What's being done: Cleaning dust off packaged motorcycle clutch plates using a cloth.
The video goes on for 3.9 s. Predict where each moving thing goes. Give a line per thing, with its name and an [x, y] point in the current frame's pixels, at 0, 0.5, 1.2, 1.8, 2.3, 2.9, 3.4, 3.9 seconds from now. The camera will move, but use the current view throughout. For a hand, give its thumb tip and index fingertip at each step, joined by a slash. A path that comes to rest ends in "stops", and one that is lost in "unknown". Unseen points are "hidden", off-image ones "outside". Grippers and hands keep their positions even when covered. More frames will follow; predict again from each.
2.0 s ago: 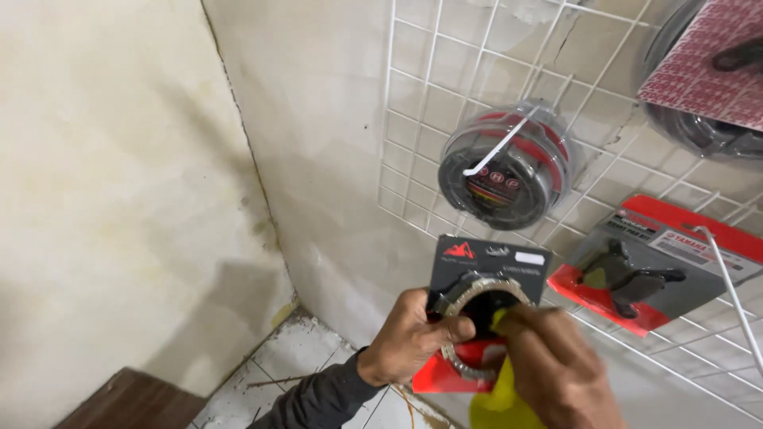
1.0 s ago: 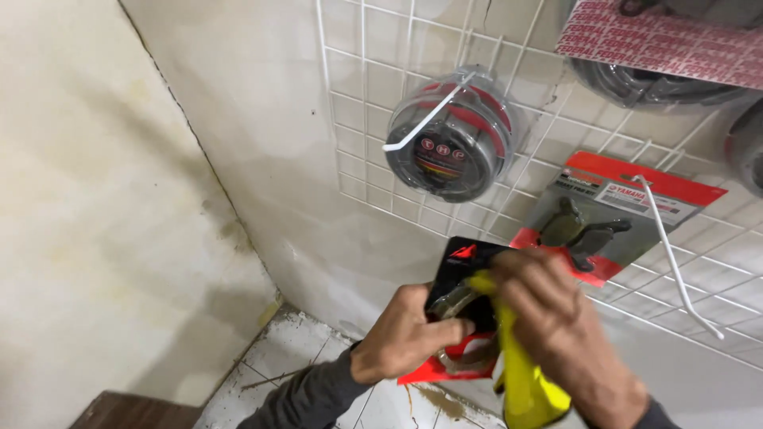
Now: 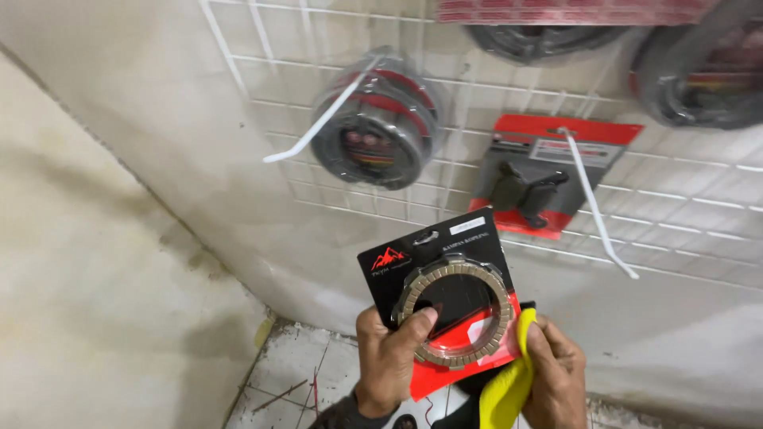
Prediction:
red and black clutch plate package: [447, 304] [568, 315] [679, 287] [714, 281] [762, 303] [735, 273] [723, 273] [736, 258]
yellow cleaning cloth: [507, 384] [610, 418] [752, 381] outside outside outside [747, 358] outside
left hand: [426, 318]/[438, 322] [514, 363]/[502, 380] [677, 329]/[667, 284] [714, 320]/[704, 283] [733, 322]/[734, 321] [713, 297]/[704, 309] [702, 300]/[684, 319] [703, 277]/[707, 269]
right hand: [532, 332]/[513, 325] [642, 354]/[621, 345] outside outside outside outside [760, 296]/outside outside

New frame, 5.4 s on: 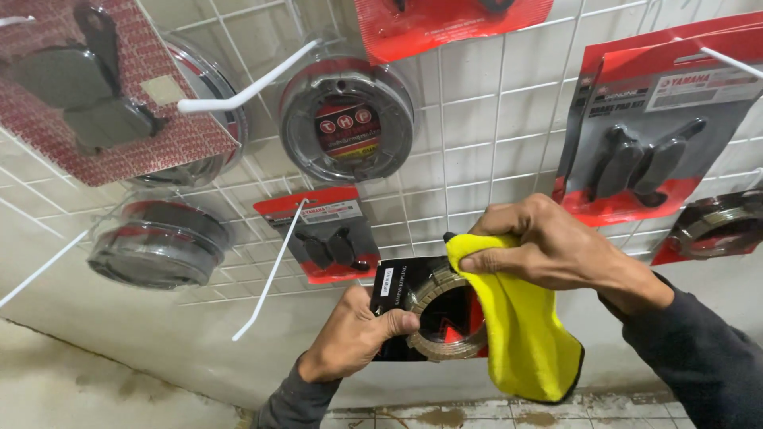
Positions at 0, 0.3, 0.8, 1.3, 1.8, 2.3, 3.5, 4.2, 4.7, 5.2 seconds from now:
red and black clutch plate package: [439, 310] [445, 325] [444, 310] [445, 309] [455, 301] [453, 302] [453, 300] [452, 301] [437, 295] [434, 289]
yellow cleaning cloth: [522, 322] [535, 347] [529, 316] [518, 357] [482, 338] [481, 339] [504, 344] [524, 358] [524, 358] [519, 365]
left hand: [418, 322]/[407, 327] [421, 334]/[408, 341] [427, 321]/[410, 335] [433, 324]/[423, 336] [428, 340]/[445, 296] [437, 342]/[442, 301] [424, 332]/[436, 322] [422, 331]/[427, 331] [409, 316]/[414, 301] [409, 316]/[409, 286]
right hand: [468, 268]/[478, 267] [494, 292]/[483, 290] [522, 252]/[560, 199] [477, 292]/[492, 277] [472, 310]/[473, 291] [507, 320]/[474, 288] [510, 280]/[499, 271] [526, 290]/[514, 274] [527, 281]/[522, 264] [512, 281]/[508, 276]

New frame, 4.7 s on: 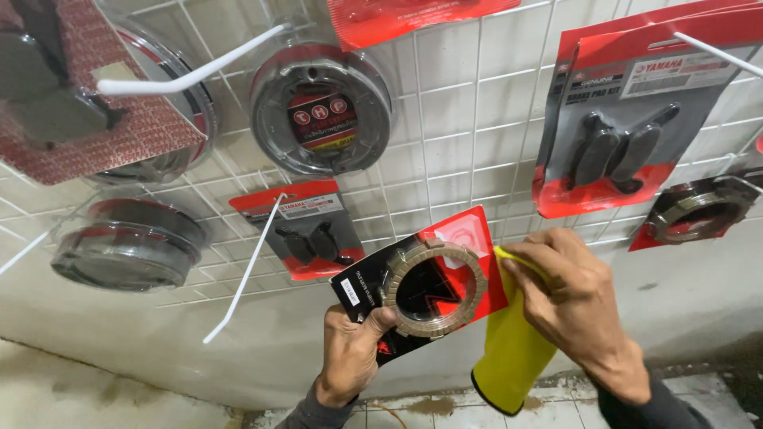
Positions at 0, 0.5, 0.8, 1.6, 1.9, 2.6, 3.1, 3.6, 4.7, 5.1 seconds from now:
red and black clutch plate package: [423, 287] [421, 281] [422, 278] [416, 273] [438, 264] [424, 259] [467, 281] [443, 278] [429, 288] [422, 282]
yellow cleaning cloth: [513, 346] [507, 353] [522, 334] [461, 356] [441, 322] [495, 301] [524, 368] [485, 242] [518, 324] [510, 331]
left hand: [396, 310]/[401, 295] [396, 310]/[395, 279] [391, 306]/[397, 284] [397, 304]/[404, 293] [422, 303]/[426, 300] [384, 285]/[397, 264] [357, 302]/[396, 247] [441, 298]/[442, 285] [418, 304]/[415, 280] [415, 299]/[407, 266]
right hand: [513, 268]/[508, 252] [498, 270]/[494, 265] [512, 264]/[518, 234] [478, 284]/[472, 263] [441, 325]/[435, 302] [517, 298]/[514, 277] [519, 301]/[505, 285] [481, 280]/[485, 242] [500, 269]/[502, 247] [499, 271]/[488, 269]

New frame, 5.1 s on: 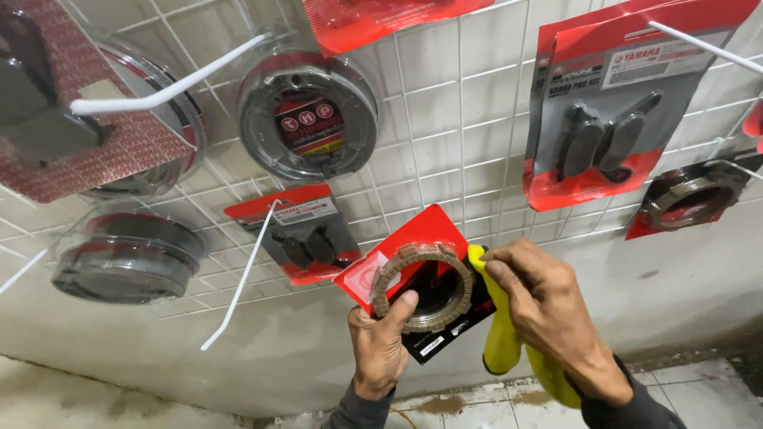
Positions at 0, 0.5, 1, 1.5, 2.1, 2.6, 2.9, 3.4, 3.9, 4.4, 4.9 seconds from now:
red and black clutch plate package: [417, 284] [415, 276] [414, 277] [411, 275] [423, 285] [420, 285] [425, 291] [402, 278] [412, 274] [415, 274] [419, 281]
yellow cleaning cloth: [505, 328] [511, 357] [467, 329] [462, 302] [468, 306] [465, 306] [469, 318] [460, 341] [462, 359] [467, 380] [483, 344]
left hand: [411, 300]/[402, 268] [405, 293]/[396, 265] [415, 298]/[406, 271] [416, 296]/[409, 279] [439, 309]/[436, 306] [432, 314]/[429, 308] [436, 318]/[433, 324] [403, 302]/[387, 269] [401, 300]/[399, 287] [399, 295]/[399, 280] [403, 299]/[404, 282]
right hand: [492, 269]/[482, 268] [479, 298]/[471, 290] [463, 271]/[464, 246] [471, 262]/[490, 214] [472, 245]/[480, 222] [476, 243]/[475, 226] [470, 259]/[467, 244] [472, 296]/[464, 264] [484, 321]/[475, 291] [485, 346]/[460, 321] [501, 333]/[482, 303]

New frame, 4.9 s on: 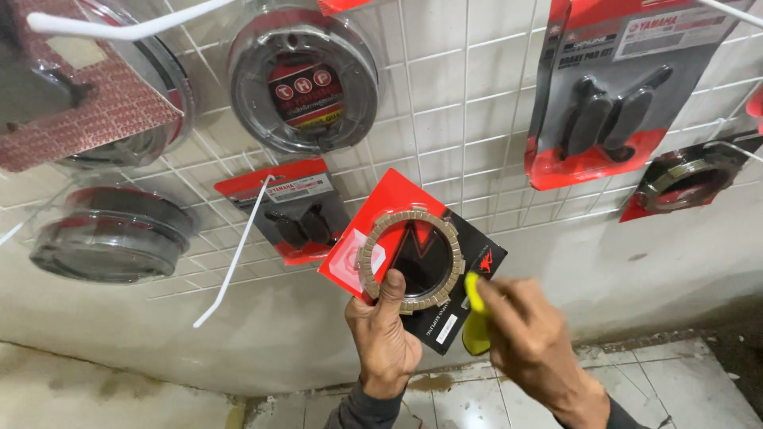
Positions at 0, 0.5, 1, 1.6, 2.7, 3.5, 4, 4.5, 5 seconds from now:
red and black clutch plate package: [412, 260] [404, 261] [434, 271] [432, 292] [444, 286] [423, 290] [408, 273] [410, 278] [437, 310]
yellow cleaning cloth: [476, 322] [477, 337] [481, 369] [469, 330] [459, 321] [493, 358] [456, 331] [463, 350] [452, 264]
left hand: [396, 277]/[397, 261] [399, 278]/[394, 259] [439, 301]/[426, 312] [449, 312]/[445, 299] [435, 293]/[437, 285] [408, 295]/[410, 304] [390, 281]/[392, 270] [385, 286]/[394, 288] [427, 311]/[426, 325]
right hand: [494, 311]/[476, 281] [500, 337]/[464, 312] [454, 314]/[432, 311] [474, 280]/[432, 251] [476, 331]/[462, 327] [503, 298]/[480, 270] [462, 340]/[451, 323] [478, 347]/[453, 326] [477, 281]/[450, 263]

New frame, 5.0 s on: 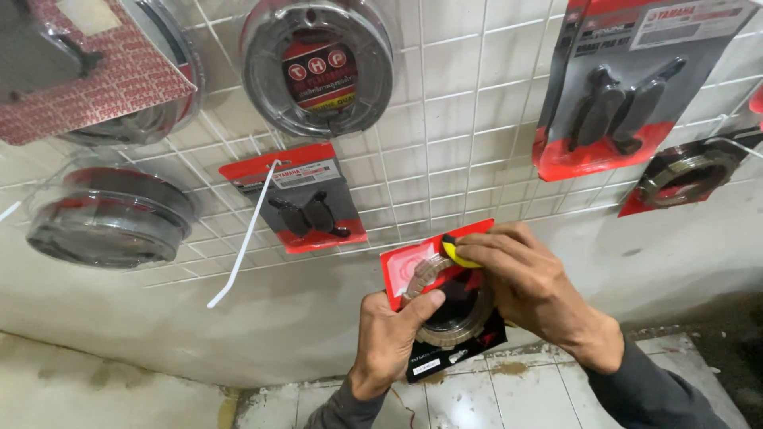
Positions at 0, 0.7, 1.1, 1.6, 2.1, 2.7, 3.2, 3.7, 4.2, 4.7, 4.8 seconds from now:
red and black clutch plate package: [444, 300] [436, 289] [433, 290] [432, 294] [438, 288] [435, 282] [437, 305] [398, 269] [424, 265] [481, 275] [475, 283]
yellow cleaning cloth: [460, 254] [523, 289] [441, 290] [493, 383] [486, 383] [469, 387] [478, 332] [467, 323] [477, 373] [537, 378] [556, 382]
left hand: [434, 301]/[432, 315] [424, 290]/[427, 297] [425, 290]/[427, 299] [422, 290]/[421, 311] [426, 288]/[425, 307] [424, 288]/[432, 300] [449, 306]/[442, 309] [379, 281]/[379, 307] [392, 291]/[415, 297] [408, 278]/[379, 228] [409, 287]/[412, 251]
right hand: [485, 271]/[460, 253] [468, 319]/[445, 302] [460, 311]/[438, 291] [462, 293]/[447, 261] [455, 330]/[426, 312] [440, 322]/[417, 300] [457, 287]/[434, 259] [481, 284]/[470, 262] [474, 323]/[462, 310] [534, 318]/[523, 315] [543, 318]/[533, 319]

